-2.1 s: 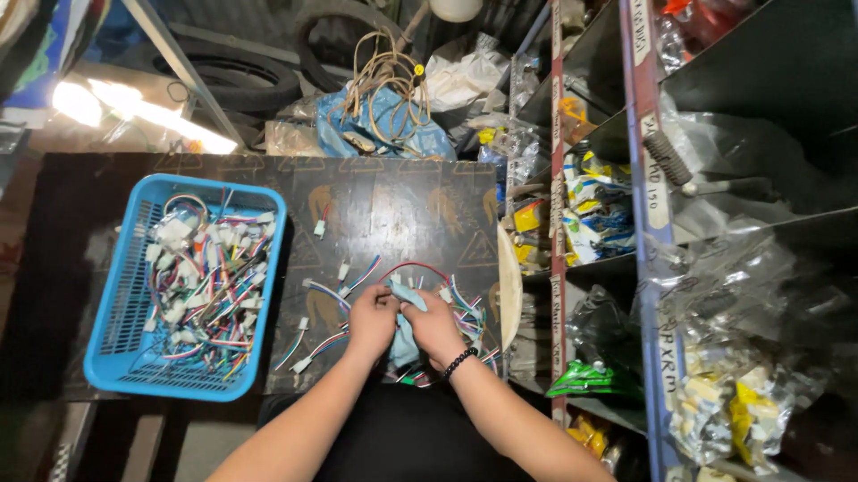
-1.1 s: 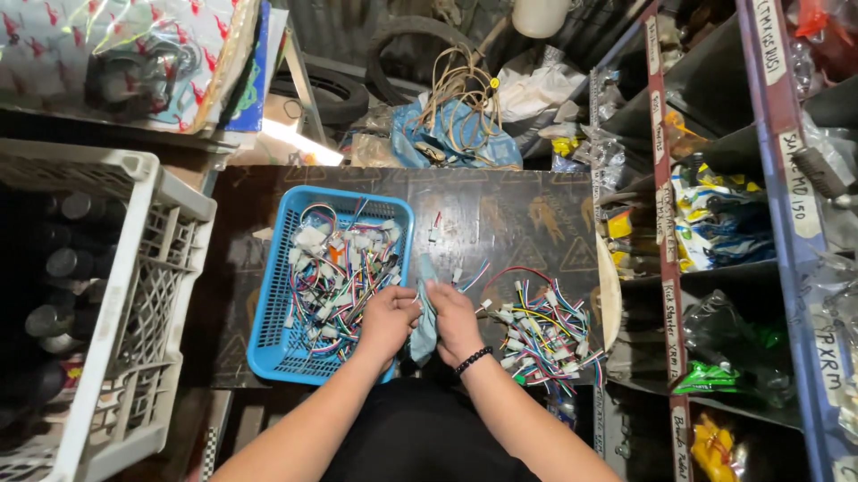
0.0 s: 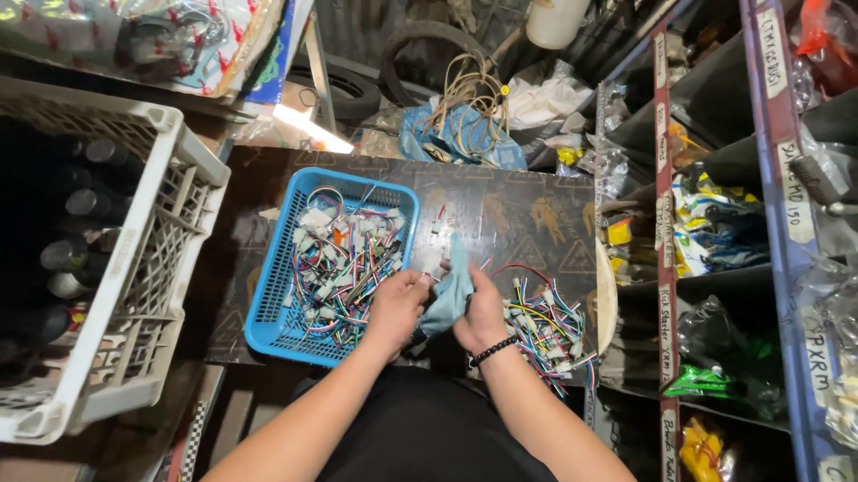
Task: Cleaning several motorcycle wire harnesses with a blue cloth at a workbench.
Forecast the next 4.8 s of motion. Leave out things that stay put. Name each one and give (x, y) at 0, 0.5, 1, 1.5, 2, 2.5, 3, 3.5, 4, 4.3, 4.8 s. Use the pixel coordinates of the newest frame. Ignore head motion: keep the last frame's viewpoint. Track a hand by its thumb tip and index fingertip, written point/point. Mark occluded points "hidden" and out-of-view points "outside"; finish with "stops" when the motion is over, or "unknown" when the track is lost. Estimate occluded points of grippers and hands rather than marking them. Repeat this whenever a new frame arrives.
light blue cloth: (450, 292) (436, 292) (451, 284) (451, 288) (437, 286) (435, 289) (433, 297) (439, 286) (436, 286) (442, 279) (445, 280)
small wire harness with white connector: (429, 277) (424, 286) (442, 267) (438, 281) (424, 287) (418, 285) (414, 296) (412, 283) (418, 280) (425, 283) (425, 283)
left hand: (424, 279)/(434, 283) (426, 287)/(429, 300) (433, 279)/(444, 287) (439, 291)/(442, 296) (431, 290)/(434, 292) (425, 285)/(431, 287) (418, 300)/(422, 295) (418, 282)/(415, 281) (421, 284)/(425, 278) (427, 291)/(429, 282) (430, 292)/(432, 289)
right hand: (473, 264)/(455, 261) (440, 261)/(433, 262) (480, 245)/(451, 258) (461, 248)/(447, 261) (448, 256)/(439, 261) (445, 258)/(436, 262) (426, 270)/(426, 272) (452, 252)/(440, 261) (439, 259)/(434, 261) (445, 256)/(439, 263) (453, 250)/(446, 264)

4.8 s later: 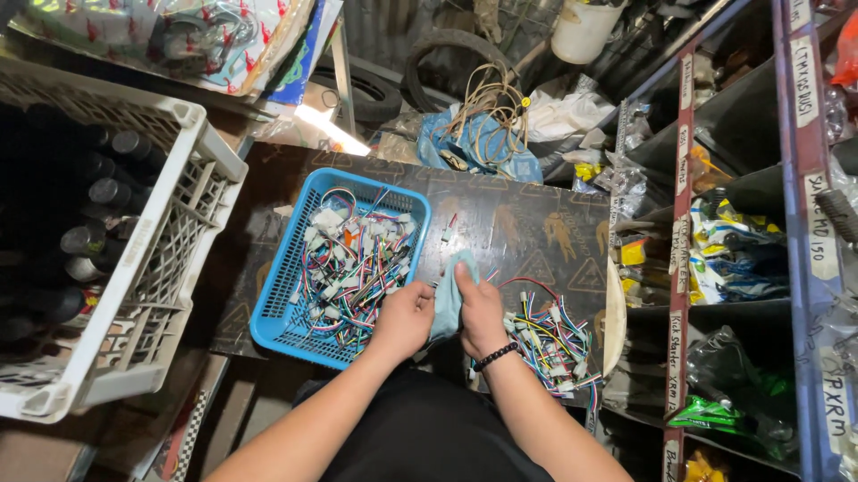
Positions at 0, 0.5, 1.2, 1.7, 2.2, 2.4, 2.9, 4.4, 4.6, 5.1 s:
light blue cloth: (449, 293) (446, 293) (450, 291) (457, 309) (451, 305) (451, 304) (451, 307) (454, 299) (443, 305) (402, 295)
small wire harness with white connector: (429, 295) (425, 297) (429, 290) (441, 306) (438, 299) (434, 296) (433, 303) (435, 289) (418, 293) (381, 291)
left hand: (433, 304)/(436, 301) (430, 307)/(433, 304) (429, 296)/(433, 302) (443, 297)/(437, 313) (449, 301)/(446, 318) (444, 302)/(444, 319) (445, 304)/(446, 322) (436, 299)/(441, 303) (424, 300)/(425, 300) (386, 300)/(386, 301)
right hand: (459, 264)/(451, 277) (448, 272)/(449, 274) (466, 265)/(457, 275) (462, 280)/(453, 289) (461, 275)/(451, 286) (458, 275)/(449, 285) (452, 273)/(445, 284) (465, 269)/(454, 279) (443, 273)/(438, 278) (405, 262)/(402, 273)

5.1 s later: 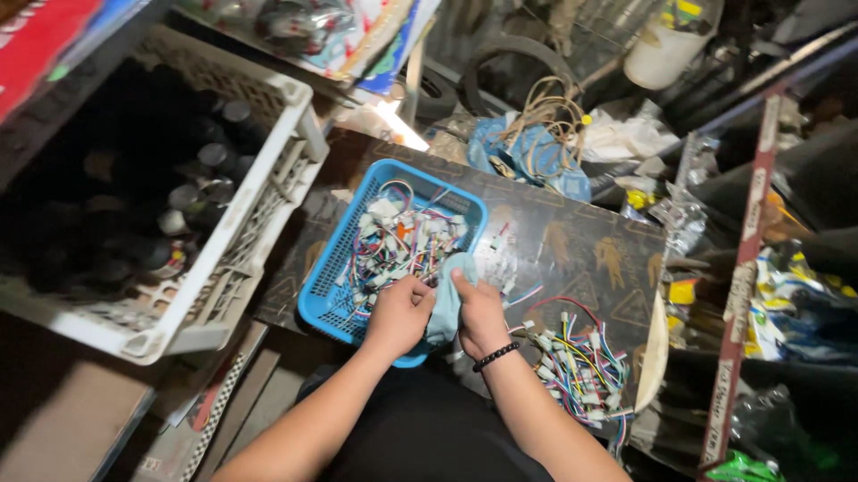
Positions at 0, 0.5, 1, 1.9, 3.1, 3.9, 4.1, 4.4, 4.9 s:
light blue cloth: (448, 299) (429, 284) (434, 288) (454, 282) (601, 369) (602, 366) (597, 354) (572, 349) (545, 336)
small wire harness with white connector: (428, 291) (409, 289) (414, 280) (437, 286) (591, 351) (585, 344) (580, 329) (556, 319) (532, 324)
left hand: (432, 300)/(430, 301) (410, 294)/(411, 295) (415, 290)/(412, 285) (436, 298)/(438, 292) (592, 359)/(588, 345) (584, 348)/(583, 341) (577, 336)/(575, 335) (542, 316)/(551, 321) (534, 323)/(546, 321)
right hand: (456, 266)/(450, 276) (428, 263)/(426, 270) (433, 265)/(433, 266) (445, 277)/(444, 278) (613, 354)/(604, 349) (618, 350)/(609, 345) (610, 341)/(601, 335) (586, 326)/(584, 324) (550, 310)/(547, 313)

